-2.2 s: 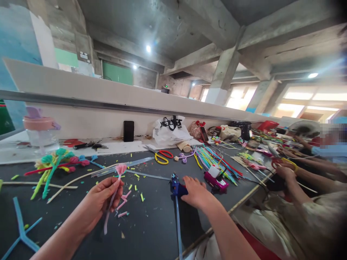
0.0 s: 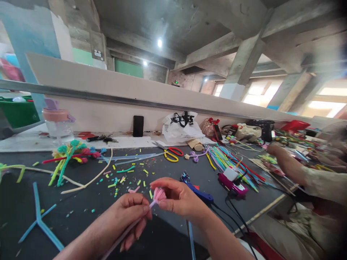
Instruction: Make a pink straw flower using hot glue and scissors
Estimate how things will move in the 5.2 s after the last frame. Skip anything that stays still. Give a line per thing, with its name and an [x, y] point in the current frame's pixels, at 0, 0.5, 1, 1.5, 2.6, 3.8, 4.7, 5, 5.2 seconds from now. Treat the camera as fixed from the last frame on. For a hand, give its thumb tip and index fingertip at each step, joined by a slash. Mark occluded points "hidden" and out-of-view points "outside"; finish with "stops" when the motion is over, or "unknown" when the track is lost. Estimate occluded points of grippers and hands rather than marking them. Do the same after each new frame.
pink straw flower with lilac stem: [158, 196] [159, 209] [159, 209] [156, 194] [150, 196] [150, 203] stops
left hand: [152, 205]/[150, 218] [150, 218]/[150, 227] [149, 218]/[151, 225] [145, 202]/[147, 208] [145, 202]/[146, 204] [144, 208]/[150, 208] [144, 208]/[148, 209] [145, 208]/[148, 207] [144, 206]/[147, 210]
right hand: [159, 205]/[152, 186] [164, 218]/[158, 208] [162, 215]/[158, 210] [159, 189]/[156, 175] [149, 198]/[149, 196] [149, 199]/[154, 196] stops

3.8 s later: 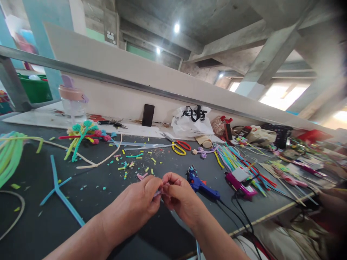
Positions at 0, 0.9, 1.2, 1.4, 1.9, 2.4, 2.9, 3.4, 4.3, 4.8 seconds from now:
pink straw flower with lilac stem: [162, 191] [161, 191] [160, 191] [160, 190] [162, 189] [165, 184] [170, 184] [166, 185] [166, 180] [164, 181]
left hand: [155, 194]/[160, 195] [155, 194]/[159, 196] [156, 194]/[159, 194] [155, 192]/[158, 196] [155, 192]/[157, 198] [160, 194]/[162, 186] [163, 190]/[165, 191] [159, 190]/[161, 196] [163, 180]/[163, 187] [166, 183]/[160, 191]
right hand: [163, 186]/[166, 184] [162, 189]/[165, 185] [162, 188]/[166, 184] [161, 188]/[165, 184] [160, 189]/[164, 185] [166, 183]/[169, 181] [170, 185]/[171, 182] [164, 188]/[166, 183] [166, 184]/[163, 173] [164, 182]/[162, 176]

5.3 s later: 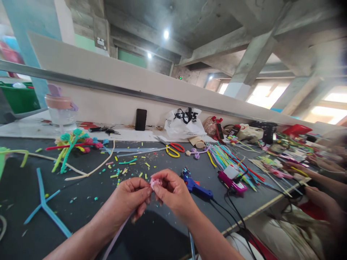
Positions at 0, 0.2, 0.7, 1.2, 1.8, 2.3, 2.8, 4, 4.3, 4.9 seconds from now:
pink straw flower with lilac stem: [155, 184] [149, 178] [150, 184] [150, 186] [148, 196] [152, 185] [150, 186] [153, 190] [152, 194] [152, 198]
left hand: [155, 185]/[149, 198] [150, 181]/[148, 191] [152, 184]/[148, 189] [148, 189]/[153, 175] [149, 199]/[154, 190] [143, 189]/[148, 180] [146, 189]/[148, 191] [143, 193]/[151, 195] [139, 192]/[146, 191] [145, 193]/[146, 196]
right hand: [152, 187]/[152, 180] [160, 184]/[159, 161] [150, 189]/[143, 188] [153, 187]/[147, 202] [150, 200]/[143, 214] [149, 191]/[145, 196] [149, 191]/[144, 200] [155, 195]/[150, 201] [158, 198]/[151, 203] [157, 200]/[148, 202]

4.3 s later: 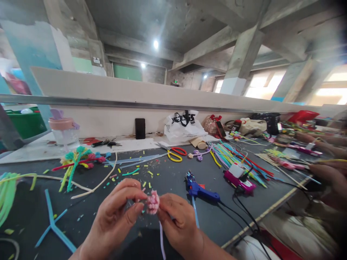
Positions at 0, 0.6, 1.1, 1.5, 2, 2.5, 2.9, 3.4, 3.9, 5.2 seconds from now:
pink straw flower with lilac stem: [153, 203] [153, 207] [152, 204] [150, 206] [148, 207] [155, 202] [166, 198] [152, 180] [160, 189] [160, 195]
left hand: [140, 203]/[146, 201] [146, 203]/[147, 207] [147, 199]/[144, 205] [150, 201]/[148, 205] [149, 204]/[145, 211] [141, 198]/[149, 186] [167, 215]/[174, 201] [159, 185]/[157, 186] [159, 194]/[157, 209] [159, 204]/[154, 222]
right hand: [159, 207]/[153, 213] [158, 209]/[150, 212] [159, 209]/[150, 211] [158, 210]/[147, 205] [158, 213]/[145, 211] [156, 207]/[150, 215] [168, 206]/[160, 211] [164, 189]/[160, 190] [164, 190]/[159, 182] [163, 198]/[157, 189]

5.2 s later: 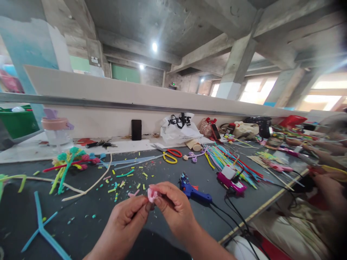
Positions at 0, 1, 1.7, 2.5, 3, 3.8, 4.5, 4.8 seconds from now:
left hand: [151, 204]/[146, 223] [151, 195]/[149, 202] [149, 201]/[149, 204] [149, 205]/[148, 215] [146, 200]/[147, 201] [144, 205]/[148, 205] [137, 207]/[147, 201] [137, 208]/[147, 199]
right hand: [155, 199]/[149, 190] [157, 198]/[154, 180] [158, 199]/[152, 188] [157, 202]/[149, 191] [165, 205]/[159, 198] [159, 208]/[156, 211] [164, 207]/[160, 208] [162, 202]/[155, 202]

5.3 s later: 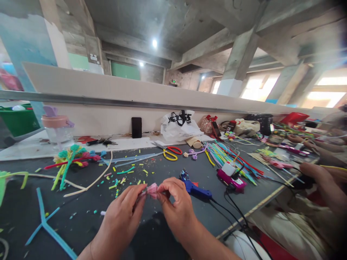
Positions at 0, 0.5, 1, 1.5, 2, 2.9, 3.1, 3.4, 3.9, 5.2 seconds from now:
pink straw flower with lilac stem: [152, 191] [151, 192] [152, 194] [146, 193] [155, 195] [154, 194] [153, 195] [152, 195] [152, 195] [149, 197]
left hand: [143, 197]/[148, 188] [147, 192]/[149, 196] [146, 196]/[148, 199] [146, 193]/[145, 200] [153, 196]/[153, 209] [156, 199]/[157, 208] [156, 198]/[158, 208] [156, 196]/[152, 212] [153, 200]/[155, 209] [153, 200]/[151, 214]
right hand: [159, 190]/[158, 194] [157, 190]/[155, 198] [154, 194]/[154, 199] [164, 189]/[156, 181] [161, 188]/[151, 184] [158, 190]/[152, 186] [156, 190]/[150, 187] [154, 189]/[149, 188] [164, 181]/[154, 180] [153, 192]/[145, 190]

